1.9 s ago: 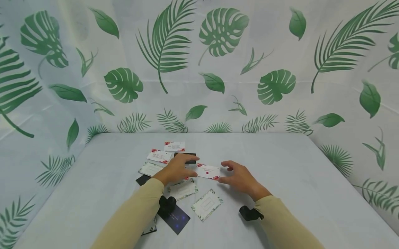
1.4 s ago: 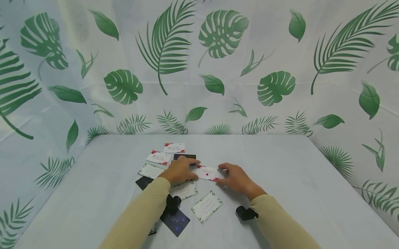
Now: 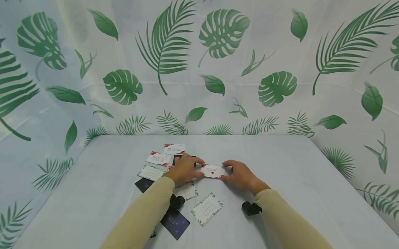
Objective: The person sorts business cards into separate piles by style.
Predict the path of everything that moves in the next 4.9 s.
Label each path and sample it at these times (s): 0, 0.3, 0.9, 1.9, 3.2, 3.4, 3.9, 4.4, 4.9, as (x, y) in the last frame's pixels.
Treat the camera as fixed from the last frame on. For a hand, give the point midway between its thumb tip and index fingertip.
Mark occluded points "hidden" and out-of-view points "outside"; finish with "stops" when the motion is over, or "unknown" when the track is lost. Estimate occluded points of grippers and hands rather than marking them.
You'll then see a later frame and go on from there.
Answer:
white card with red flowers: (181, 175) (181, 175) (181, 175) (181, 175) (178, 174) (178, 173) (182, 170) (198, 167) (212, 165)
left hand: (212, 169) (212, 167) (211, 166) (183, 171) (178, 172) (178, 170) (180, 169) (196, 167) (210, 166)
right hand: (229, 171) (229, 167) (229, 166) (211, 167) (193, 174) (193, 173) (197, 169) (213, 166) (227, 165)

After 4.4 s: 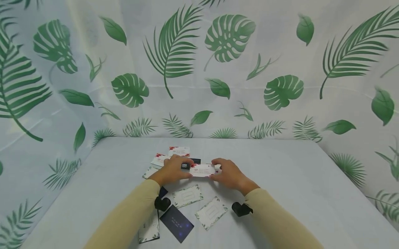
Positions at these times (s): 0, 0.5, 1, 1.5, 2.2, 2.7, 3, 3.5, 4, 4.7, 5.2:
white card with red flowers: (202, 170) (216, 169) (217, 170) (217, 170) (217, 170) (216, 170) (216, 171) (216, 170) (208, 167) stops
left hand: (200, 169) (215, 169) (217, 169) (216, 169) (216, 170) (215, 171) (214, 171) (215, 170) (198, 158) (180, 148) (179, 149)
right hand: (217, 169) (232, 168) stops

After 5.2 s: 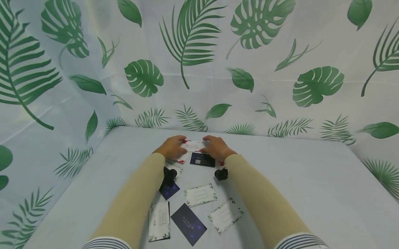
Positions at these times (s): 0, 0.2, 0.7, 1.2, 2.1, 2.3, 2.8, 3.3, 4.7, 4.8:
white card with red flowers: (193, 146) (193, 145) (193, 145) (200, 145) (236, 171) (240, 172) (242, 174) (243, 175) (253, 182) (253, 182)
left hand: (193, 144) (193, 144) (194, 144) (200, 144) (230, 168) (232, 169) (231, 170) (230, 169) (197, 156) (192, 155)
right hand: (208, 145) (209, 145) (207, 145) (214, 146) (247, 170) (249, 171) (250, 171) (249, 172) (229, 166) (223, 166)

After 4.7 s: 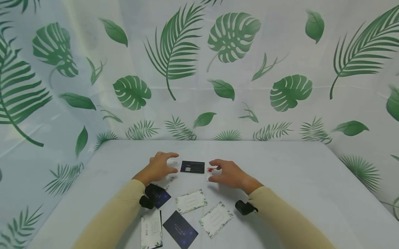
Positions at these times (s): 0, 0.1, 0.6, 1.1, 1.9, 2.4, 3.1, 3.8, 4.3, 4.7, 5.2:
white card with red flowers: (172, 164) (172, 164) (172, 164) (165, 163) (171, 160) (190, 161) (218, 175) stops
left hand: (185, 162) (181, 161) (167, 159) (168, 160) (172, 158) (190, 161) (216, 174) (218, 175) (218, 174) (218, 173) (216, 170)
right hand: (216, 170) (210, 170) (188, 165) (182, 165) (186, 161) (207, 161) (233, 174) (235, 176) (235, 175) stops

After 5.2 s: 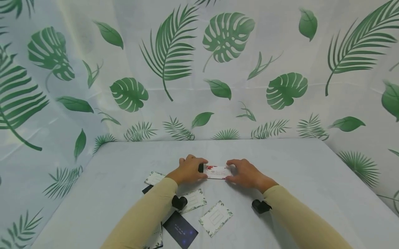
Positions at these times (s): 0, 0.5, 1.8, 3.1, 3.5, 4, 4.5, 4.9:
dark navy card with QR code: (201, 168) (201, 168) (191, 167) (190, 171) stops
left hand: (214, 170) (198, 163) (190, 165) (188, 190) (184, 215) (181, 225) stops
right hand: (232, 171) (215, 164) (205, 166) (203, 193) (200, 230) (202, 241) (202, 230) (201, 230)

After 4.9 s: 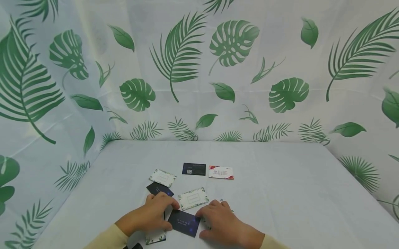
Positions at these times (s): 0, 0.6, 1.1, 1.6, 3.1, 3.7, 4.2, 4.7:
dark navy starry card: (184, 223) (185, 213) (191, 189) (194, 168) stops
left hand: (183, 218) (184, 209) (189, 185) (194, 166) (193, 166) (181, 173) (166, 187) (163, 192)
right hand: (203, 226) (202, 215) (208, 190) (209, 168) (209, 167) (199, 169) (178, 194) (178, 198)

